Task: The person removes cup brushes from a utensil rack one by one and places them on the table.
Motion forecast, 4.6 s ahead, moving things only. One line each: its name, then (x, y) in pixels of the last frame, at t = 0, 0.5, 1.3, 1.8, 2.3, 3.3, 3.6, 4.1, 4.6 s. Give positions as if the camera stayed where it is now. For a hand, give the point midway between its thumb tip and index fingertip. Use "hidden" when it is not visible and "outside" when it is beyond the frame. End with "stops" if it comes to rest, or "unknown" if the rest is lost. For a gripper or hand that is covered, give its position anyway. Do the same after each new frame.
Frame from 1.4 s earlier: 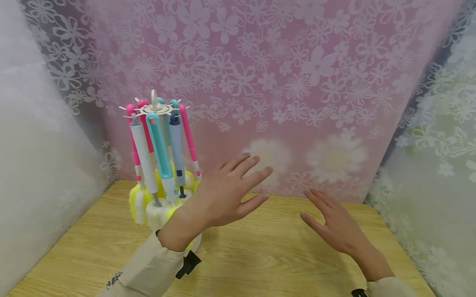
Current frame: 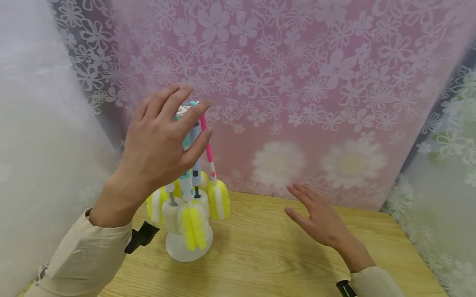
pink-handled yellow sponge brush: (211, 165) (211, 165) (211, 165) (211, 165) (209, 161) (219, 160) (236, 169) (248, 211) (238, 236)
left hand: (212, 118) (199, 118) (196, 120) (197, 121) (196, 120) stops
right hand: (292, 198) (289, 201) (248, 175) (219, 157) (211, 154) (221, 153) (238, 159) (251, 193) (243, 217)

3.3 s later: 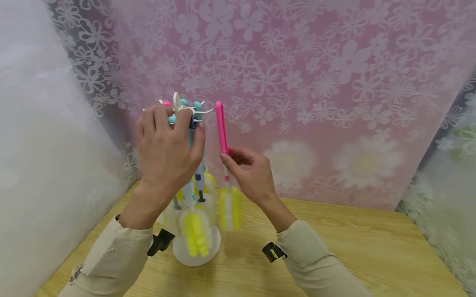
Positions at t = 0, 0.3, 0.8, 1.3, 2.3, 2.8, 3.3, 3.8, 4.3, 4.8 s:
pink-handled yellow sponge brush: (225, 167) (244, 176) (256, 217) (246, 241) (241, 248) (235, 248) stops
left hand: (198, 121) (198, 120) (199, 120) (199, 120) (198, 119) (196, 120) (200, 116) (194, 116) (190, 117) (187, 117)
right hand: (227, 155) (245, 162) (259, 196) (251, 220) (247, 232) (248, 230) (259, 225) (268, 213) (263, 202) (247, 187)

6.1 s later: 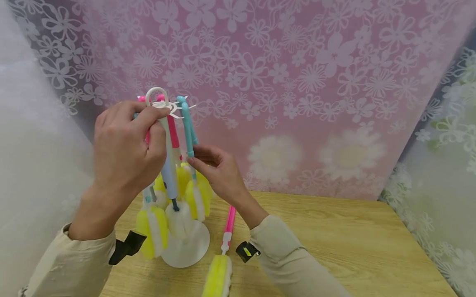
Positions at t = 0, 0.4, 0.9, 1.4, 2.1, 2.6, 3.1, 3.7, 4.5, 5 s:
teal-handled yellow sponge brush: (192, 165) (195, 165) (204, 167) (213, 170) (247, 198) (254, 229) (250, 246) (247, 250) stops
left hand: (168, 115) (167, 116) (177, 115) (182, 117) (179, 116) (178, 116) (177, 118) (175, 120) (168, 118) (166, 118)
right hand: (196, 156) (198, 156) (207, 156) (218, 158) (251, 184) (258, 205) (256, 224) (252, 230) stops

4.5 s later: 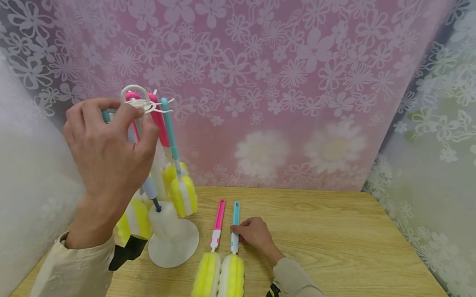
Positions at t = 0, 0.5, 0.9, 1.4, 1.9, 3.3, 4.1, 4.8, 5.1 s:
teal-handled yellow sponge brush: (177, 164) (177, 164) (177, 164) (177, 164) (177, 164) (165, 170) (165, 172) (215, 170) (246, 182)
left hand: (146, 115) (143, 115) (138, 118) (138, 116) (133, 118) (145, 120) stops
right hand: (239, 230) (239, 229) (240, 230) (241, 230) (241, 230) (179, 159) (173, 162) (221, 157) (251, 165)

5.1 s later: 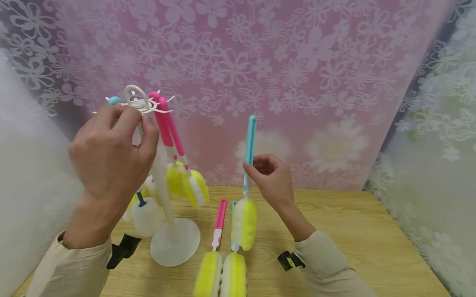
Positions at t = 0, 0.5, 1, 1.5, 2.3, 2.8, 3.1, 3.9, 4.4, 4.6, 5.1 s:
teal-handled yellow sponge brush: (247, 181) (265, 231) (261, 243) (256, 245) stops
pink-handled yellow sponge brush: (184, 159) (184, 159) (184, 159) (184, 159) (184, 159) (184, 159) (184, 159) (184, 159) (174, 168) (173, 168) (182, 164)
right hand: (252, 164) (269, 207) (264, 222) (259, 226) (260, 228) (263, 222) (263, 215) (218, 174) (182, 158) (180, 158) (189, 156)

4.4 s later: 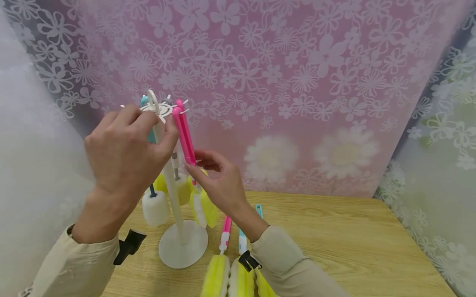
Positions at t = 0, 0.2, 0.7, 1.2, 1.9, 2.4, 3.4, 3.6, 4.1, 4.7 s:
pink-handled yellow sponge brush: (192, 171) (190, 171) (198, 167) (252, 160) (301, 212) (296, 244) (289, 248) stops
right hand: (194, 160) (193, 161) (201, 158) (253, 149) (301, 191) (296, 225) (287, 232) (287, 232) (288, 231) (302, 215)

